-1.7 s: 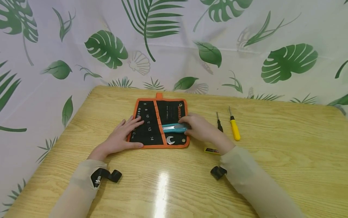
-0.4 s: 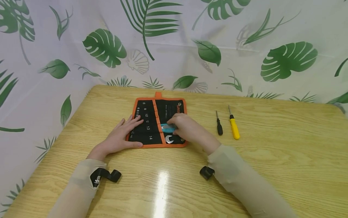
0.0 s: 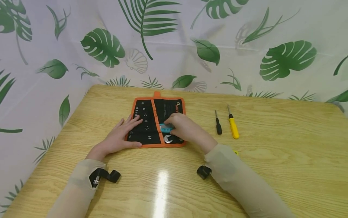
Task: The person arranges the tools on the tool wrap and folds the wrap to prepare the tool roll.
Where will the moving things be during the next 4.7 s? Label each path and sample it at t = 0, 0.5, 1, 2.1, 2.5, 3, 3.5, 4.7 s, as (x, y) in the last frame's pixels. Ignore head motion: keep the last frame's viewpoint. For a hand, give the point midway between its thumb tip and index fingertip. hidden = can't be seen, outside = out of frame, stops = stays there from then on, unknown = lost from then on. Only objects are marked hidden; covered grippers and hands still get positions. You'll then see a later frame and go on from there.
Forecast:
yellow spare blade case: (236, 153) (236, 153) (236, 153) (217, 150) (219, 150) (218, 150) (213, 144) (183, 122)
right hand: (173, 127) (173, 127) (179, 128) (223, 147) (227, 150) (229, 149) (225, 144) (196, 122)

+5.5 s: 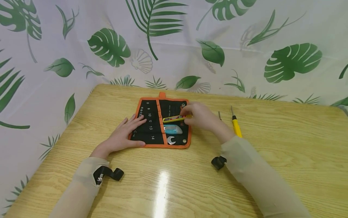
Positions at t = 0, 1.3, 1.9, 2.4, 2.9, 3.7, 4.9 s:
yellow spare blade case: (175, 119) (172, 119) (169, 121) (167, 121) (169, 121) (167, 121) (163, 121)
right hand: (188, 118) (183, 118) (177, 119) (173, 119) (178, 118) (173, 119) (169, 118)

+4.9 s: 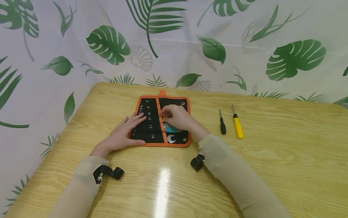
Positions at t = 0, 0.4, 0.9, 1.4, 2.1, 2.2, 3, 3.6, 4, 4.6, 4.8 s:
yellow-handled screwdriver: (237, 124) (237, 124) (237, 124) (237, 124) (238, 125) (236, 123) (196, 109) (173, 105) (171, 106) (172, 111) (171, 111)
right hand: (169, 117) (179, 116) (209, 115) (232, 111) (232, 114) (231, 112) (203, 102) (185, 102) (182, 104) (184, 111) (183, 111)

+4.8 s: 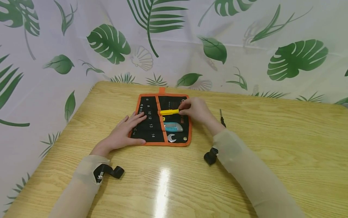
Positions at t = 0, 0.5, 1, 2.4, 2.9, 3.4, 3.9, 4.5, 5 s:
yellow-handled screwdriver: (172, 112) (171, 112) (169, 112) stops
right hand: (184, 111) (182, 110) (181, 111) (171, 111) (183, 113) (188, 113) (186, 113) (182, 113) (180, 113)

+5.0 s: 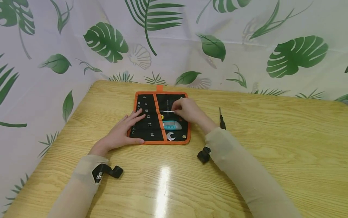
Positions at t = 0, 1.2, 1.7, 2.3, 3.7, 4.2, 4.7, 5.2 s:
small black screwdriver: (222, 121) (222, 121) (222, 121) hidden (221, 123) (217, 122) (215, 123) (212, 125)
right hand: (179, 111) (175, 113) (178, 115) (200, 118) (221, 118) (222, 119) (220, 120) (218, 121)

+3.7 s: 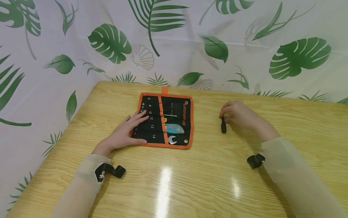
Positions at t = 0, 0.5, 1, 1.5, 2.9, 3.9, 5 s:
small black screwdriver: (223, 124) (220, 122) (218, 124) (214, 126) (189, 110) (174, 106) (169, 107)
right hand: (223, 119) (224, 120) (222, 121) (220, 121) (198, 108) (184, 105) (179, 106)

